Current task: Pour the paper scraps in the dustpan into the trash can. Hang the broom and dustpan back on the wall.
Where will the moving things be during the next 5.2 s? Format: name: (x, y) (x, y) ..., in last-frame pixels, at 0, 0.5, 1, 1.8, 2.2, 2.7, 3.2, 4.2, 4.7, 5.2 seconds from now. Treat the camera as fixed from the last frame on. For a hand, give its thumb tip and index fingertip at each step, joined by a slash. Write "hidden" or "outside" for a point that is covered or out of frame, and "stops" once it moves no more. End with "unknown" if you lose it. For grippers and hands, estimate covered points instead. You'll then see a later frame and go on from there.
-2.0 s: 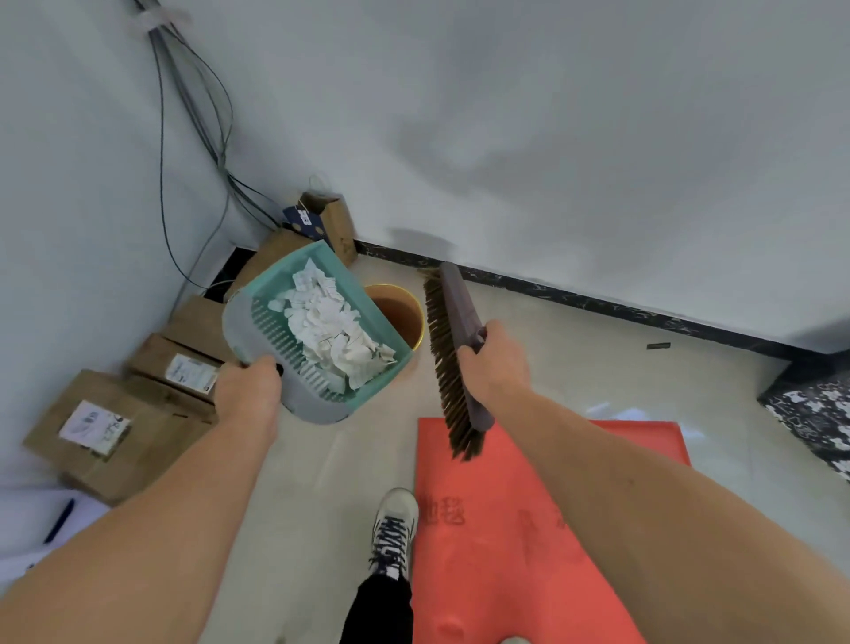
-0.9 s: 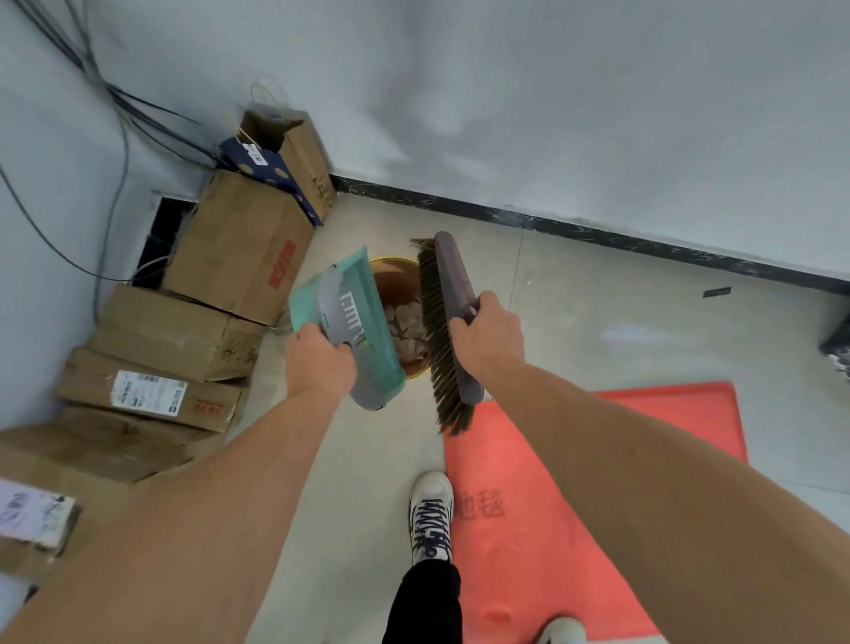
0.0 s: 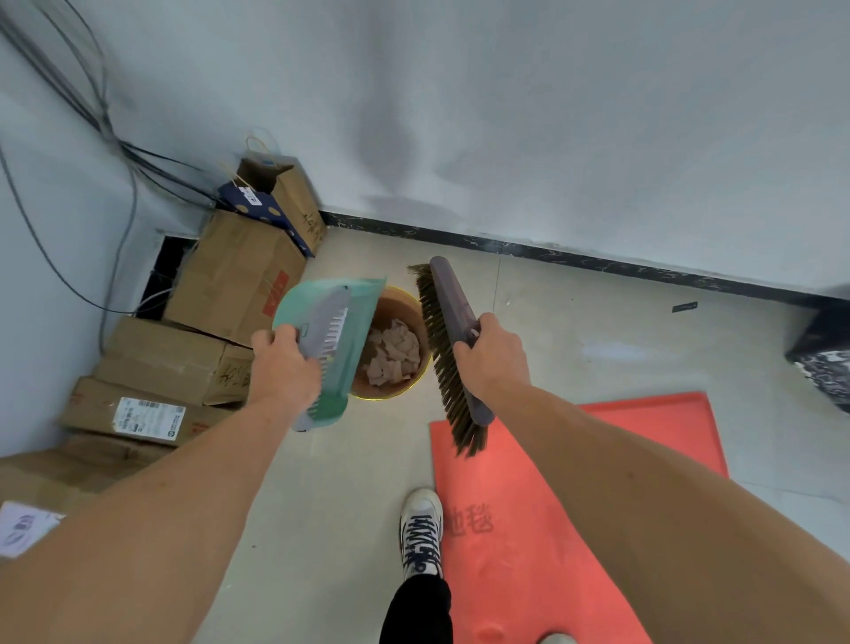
green dustpan with gray top: (329, 345) (373, 328) (567, 66) hidden hidden hidden hidden hidden hidden hidden
broom head with brown bristles: (453, 353) (569, 283) outside hidden hidden hidden hidden hidden hidden hidden
left hand: (309, 356)/(300, 345) (310, 255)/(297, 211) unknown
right hand: (463, 337)/(474, 334) (596, 259)/(613, 252) unknown

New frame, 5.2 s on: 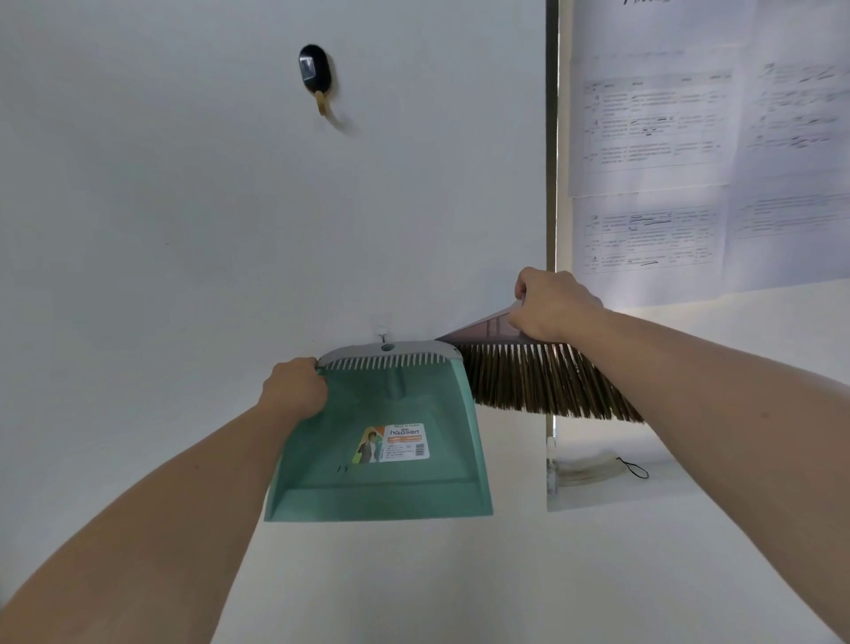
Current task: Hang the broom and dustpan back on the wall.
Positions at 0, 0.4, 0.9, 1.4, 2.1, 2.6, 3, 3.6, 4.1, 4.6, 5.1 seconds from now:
green dustpan with gray top: (382, 433) (389, 438) (400, 439) (385, 441) (376, 440) (395, 439) stops
broom head with brown bristles: (538, 363) (538, 359) (520, 291) (466, 281) (448, 292) (447, 292) (437, 291) (392, 299) (398, 302) stops
left hand: (313, 373)/(313, 378) (314, 387)/(310, 382) (328, 387)/(314, 377) (327, 370)/(323, 361) (298, 392)/(297, 376) (322, 391)/(309, 370) (321, 353)/(299, 330) (327, 289)/(328, 257) (333, 298)/(335, 271) (331, 303)/(331, 293) (312, 299)/(307, 291)
right hand: (517, 314)/(516, 294) (517, 312)/(515, 290) (515, 242)/(517, 216) (467, 238)/(464, 210) (450, 250)/(450, 223) (453, 252)/(451, 225) (445, 254)/(440, 224) (386, 262)/(370, 240) (403, 269)/(394, 235) (413, 282)/(400, 242) (422, 275)/(424, 249)

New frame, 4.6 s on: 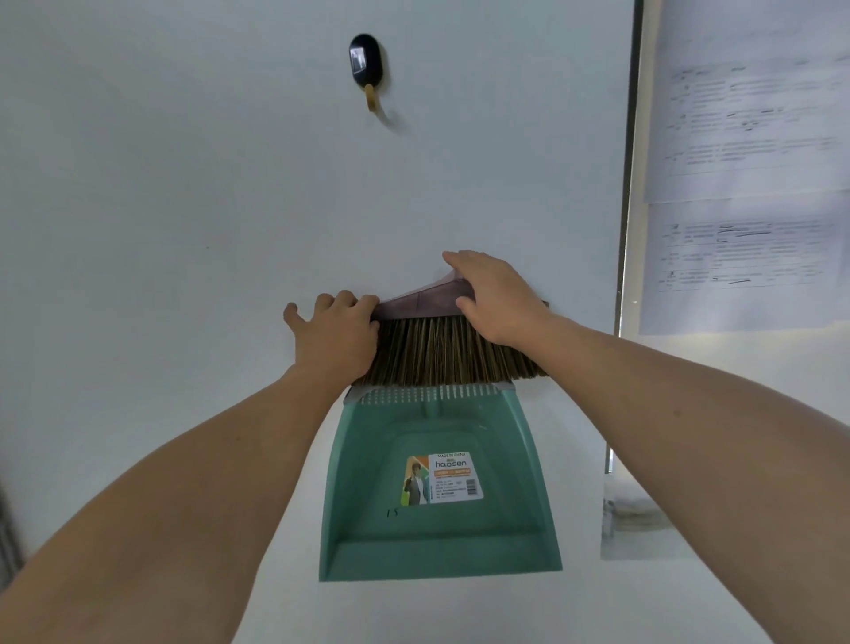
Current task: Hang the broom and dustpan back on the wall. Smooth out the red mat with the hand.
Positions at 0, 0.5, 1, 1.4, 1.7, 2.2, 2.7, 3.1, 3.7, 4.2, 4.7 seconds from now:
left hand: (371, 316)/(372, 305) (351, 311)/(346, 302) (374, 331)/(365, 295) (383, 328)/(374, 291) (397, 318)/(375, 277) (388, 345)/(357, 292) (393, 493)/(350, 393) outside unknown
right hand: (461, 297)/(450, 251) (473, 289)/(475, 260) (473, 296)/(470, 269) (469, 296)/(470, 270) (469, 293)/(473, 263) (470, 332)/(474, 290) (501, 483)/(508, 396) outside unknown

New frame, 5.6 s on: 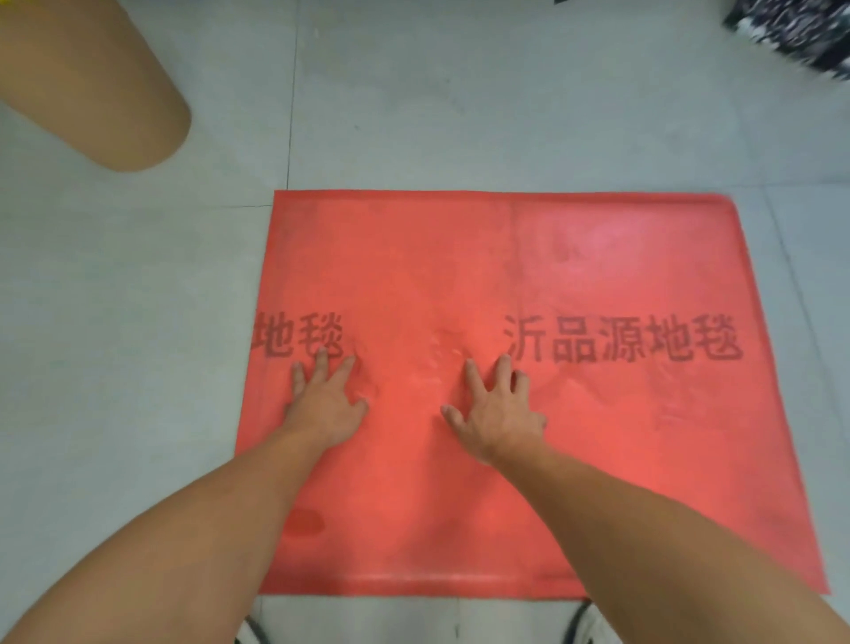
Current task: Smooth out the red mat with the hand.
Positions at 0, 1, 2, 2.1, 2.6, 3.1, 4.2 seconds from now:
red mat: (511, 376) (530, 390) (533, 388) (533, 387) (534, 384) (532, 384) (522, 379)
left hand: (366, 397)/(347, 350) (383, 409)/(364, 363) (390, 415)/(372, 365) (388, 417)/(372, 364) (388, 411)/(374, 361) (387, 418)/(372, 367) (349, 251)/(328, 218)
right hand: (445, 404)/(471, 359) (468, 406)/(486, 368) (477, 404)/(492, 366) (477, 405)/(492, 367) (478, 400)/(491, 364) (476, 405)/(492, 365) (383, 253)/(391, 218)

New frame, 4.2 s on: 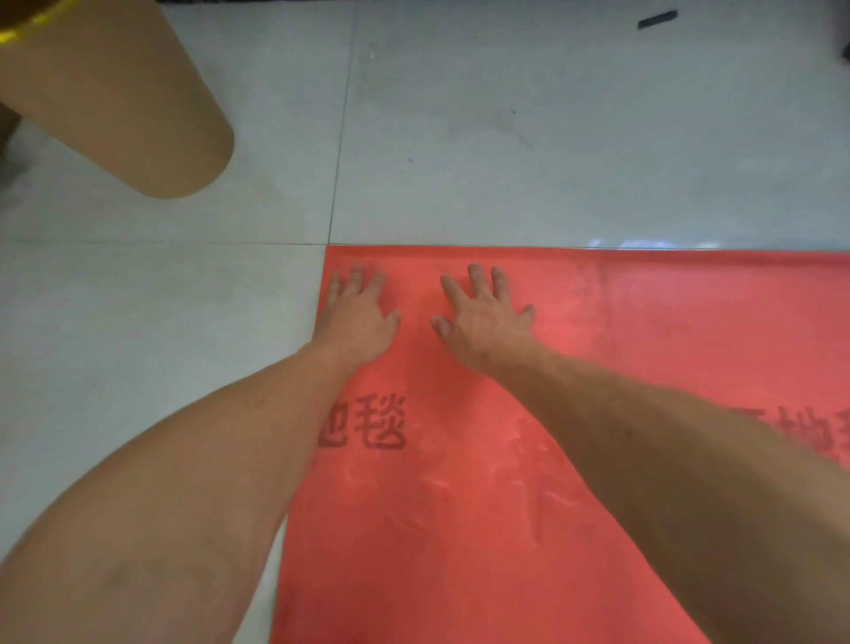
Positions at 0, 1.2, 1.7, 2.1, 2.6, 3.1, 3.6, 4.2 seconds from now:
left hand: (396, 307)/(374, 265) (397, 312)/(372, 256) (390, 270)/(377, 241) (409, 271)/(390, 242) (404, 273)/(385, 242) stops
right hand: (435, 313)/(446, 270) (415, 313)/(422, 248) (414, 314)/(434, 245) (413, 314)/(433, 246) (430, 287)/(452, 244) (541, 274)/(551, 242) (596, 290)/(615, 251) (594, 284)/(611, 245)

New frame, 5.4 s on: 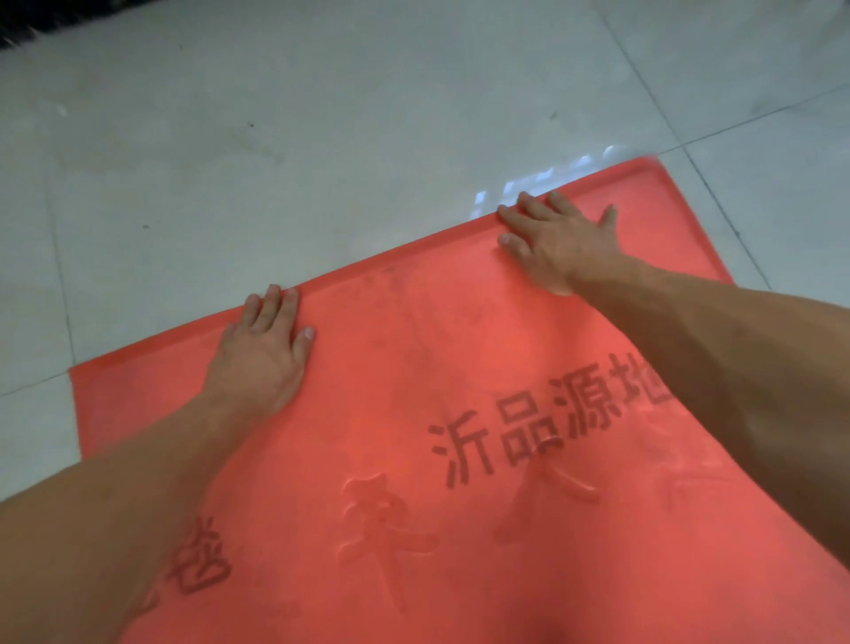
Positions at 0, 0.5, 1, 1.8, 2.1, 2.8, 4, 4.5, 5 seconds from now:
left hand: (305, 329)/(284, 291) (305, 330)/(285, 290) (307, 330)/(287, 290) (307, 325)/(288, 289) (305, 324)/(288, 286) (257, 464)/(223, 416) (288, 462)/(247, 414) (413, 571)/(376, 501) outside/(385, 630)
right hand: (504, 232)/(502, 203) (563, 210)/(575, 178) (577, 197)/(644, 165) (330, 427)/(334, 356) (473, 353)/(489, 292) (476, 350)/(490, 295) (678, 334)/(736, 293) (529, 521)/(527, 447) outside/(446, 582)

